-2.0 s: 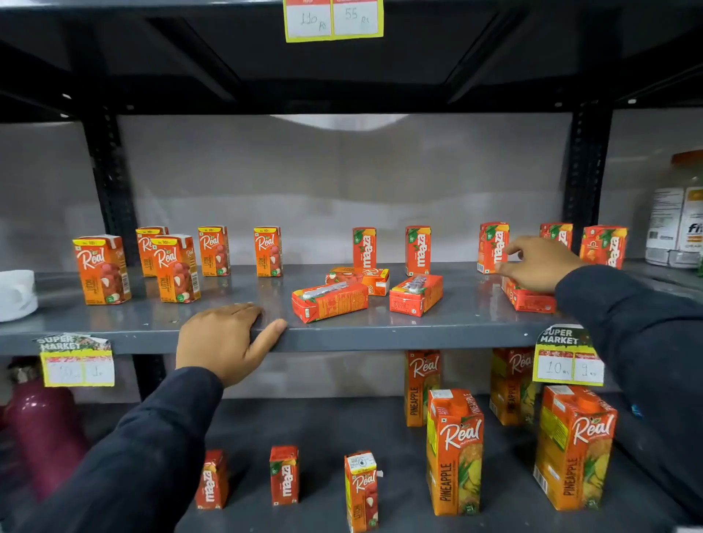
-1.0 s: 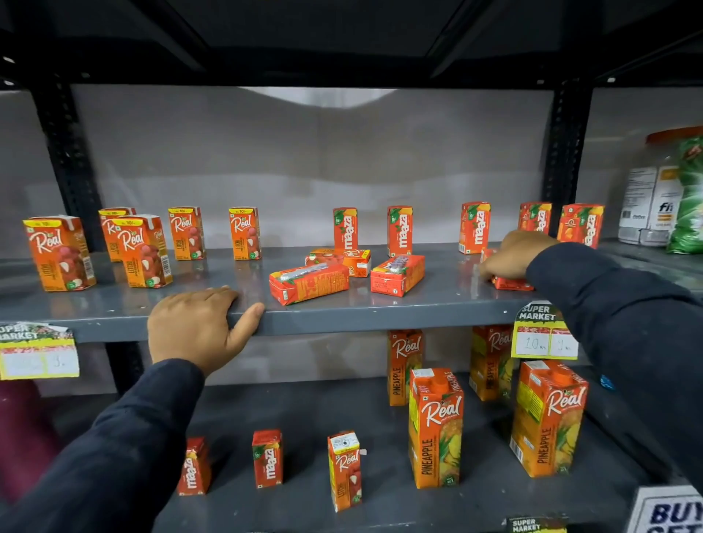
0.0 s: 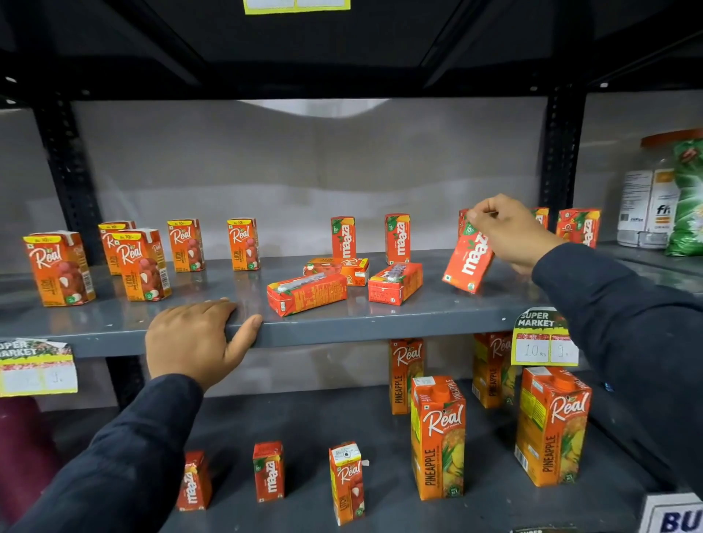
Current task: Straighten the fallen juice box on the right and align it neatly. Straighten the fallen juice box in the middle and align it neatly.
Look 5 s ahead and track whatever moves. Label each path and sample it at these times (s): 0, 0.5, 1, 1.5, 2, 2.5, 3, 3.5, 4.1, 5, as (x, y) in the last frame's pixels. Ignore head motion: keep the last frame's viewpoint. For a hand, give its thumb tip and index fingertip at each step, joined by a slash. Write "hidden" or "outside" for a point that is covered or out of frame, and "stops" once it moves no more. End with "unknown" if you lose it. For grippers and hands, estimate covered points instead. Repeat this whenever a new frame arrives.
small Maaza mango juice box: (470, 257) (462, 263) (459, 262) (509, 243) (501, 245) (495, 220) (492, 246) (492, 241) stops
right hand: (467, 209)/(470, 219) (459, 298)/(457, 226) (460, 294)/(454, 252) (512, 268)/(500, 247) (508, 269)/(510, 235) (462, 239)/(517, 187) (489, 277)/(499, 246) (463, 273)/(494, 253) (438, 257)/(437, 224) (394, 283)/(390, 259)

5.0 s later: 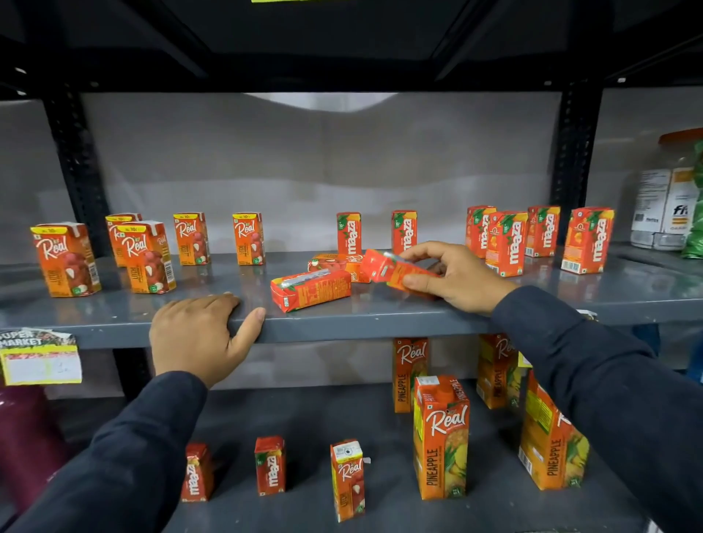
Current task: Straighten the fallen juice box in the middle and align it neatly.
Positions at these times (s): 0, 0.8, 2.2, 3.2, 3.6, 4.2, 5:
small Maaza mango juice box: (398, 273) (416, 238) (422, 247) (418, 243) stops
small Maaza mango juice box: (311, 288) (311, 288) (311, 288) (308, 289) (316, 280) (364, 229) (342, 249)
left hand: (258, 305)/(232, 312) (256, 303)/(232, 311) (259, 304)/(233, 312) (250, 320)/(216, 319) (248, 318)/(215, 319) (248, 319)/(216, 318) (247, 334)/(200, 318)
right hand: (399, 281)/(395, 256) (407, 258)/(410, 241) (431, 265)/(442, 241) (311, 301)/(307, 264) (317, 281)/(315, 262) (368, 222)/(356, 233) (331, 274)/(332, 249)

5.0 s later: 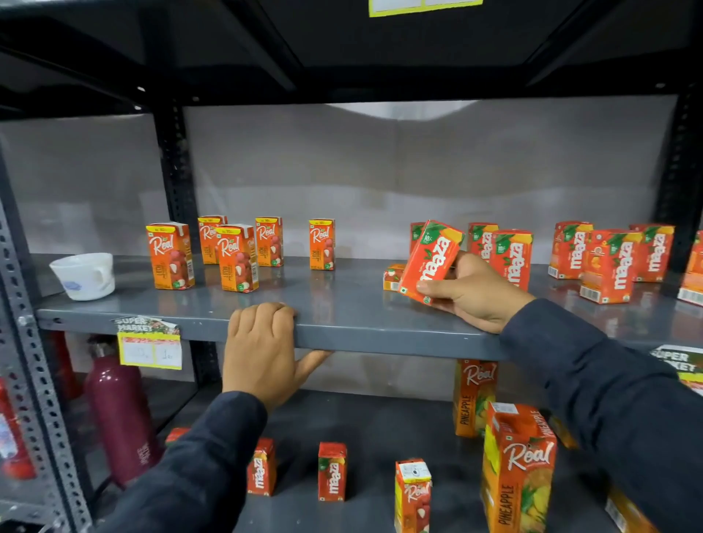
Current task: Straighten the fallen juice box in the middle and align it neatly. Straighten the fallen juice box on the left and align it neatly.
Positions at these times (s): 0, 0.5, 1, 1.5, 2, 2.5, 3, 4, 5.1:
small Maaza mango juice box: (429, 262) (331, 243) (422, 247) (437, 270) (433, 267) (433, 260) stops
small Real litchi juice box: (394, 278) (394, 278) (394, 278) (394, 278) (394, 278) (374, 275) (353, 272) (346, 269) (344, 270)
left hand: (328, 340)/(284, 320) (321, 338)/(288, 319) (317, 340)/(287, 317) (315, 341)/(285, 318) (316, 341)/(285, 318) (309, 343)/(287, 319) (304, 347)/(288, 321) stops
right hand: (414, 286)/(416, 261) (324, 270)/(331, 245) (413, 270)/(420, 244) (434, 286)/(445, 262) (431, 285)/(449, 255) (368, 270)/(361, 264) (351, 264)/(338, 251) (349, 266)/(346, 229) (334, 308)/(341, 265)

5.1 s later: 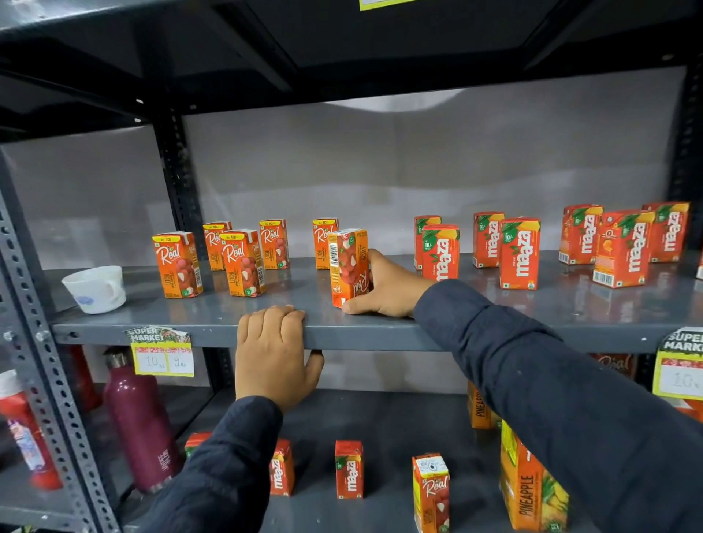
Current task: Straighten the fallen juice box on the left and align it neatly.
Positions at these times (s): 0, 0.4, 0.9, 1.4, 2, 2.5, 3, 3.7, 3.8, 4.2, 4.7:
small Real litchi juice box: (348, 268) (332, 270) (358, 270) (357, 268) (311, 262) (311, 262) (314, 260) (314, 261) (311, 256) stops
left hand: (312, 352)/(294, 323) (312, 350)/(293, 322) (312, 350)/(294, 321) (318, 354)/(296, 321) (312, 346)/(298, 319) (311, 347)/(298, 320) (314, 349)/(299, 323) (262, 350)/(241, 323) (262, 348)/(241, 321) (257, 348)/(241, 320) (253, 351)/(242, 320)
right hand: (340, 307)/(346, 263) (346, 274)/(353, 245) (344, 278)/(351, 226) (341, 304)/(355, 237) (296, 293)/(306, 280) (298, 292)/(311, 278) (309, 285)/(326, 277) (308, 292)/(332, 271) (309, 274)/(333, 231) (236, 272)/(254, 235) (241, 280)/(258, 252)

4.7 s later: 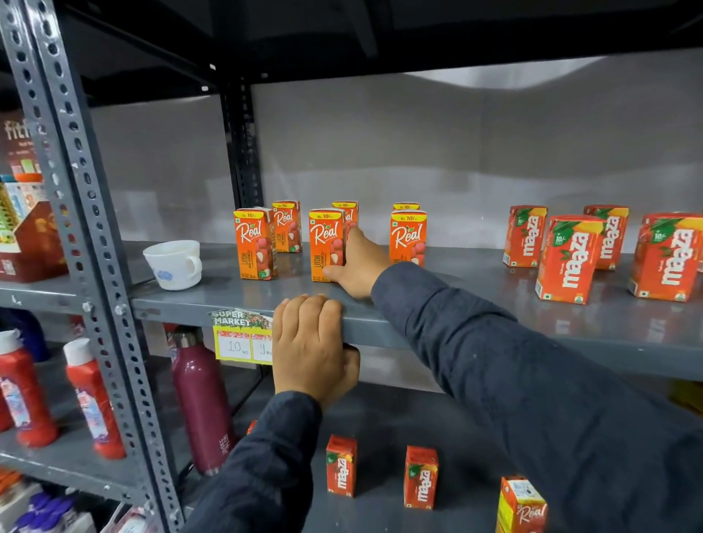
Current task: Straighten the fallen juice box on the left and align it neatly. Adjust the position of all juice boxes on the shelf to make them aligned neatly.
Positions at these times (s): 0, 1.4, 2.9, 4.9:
small Maaza mango juice box: (667, 256) (667, 256) (660, 256) (682, 255)
small Maaza mango juice box: (569, 259) (556, 259) (543, 253) (543, 253)
left hand: (340, 344)/(332, 310) (459, 356)/(434, 318) (457, 348)/(431, 315) (435, 347)/(398, 314)
right hand: (324, 265)/(340, 235) (552, 282)/(558, 256) (648, 285)/(649, 257) outside

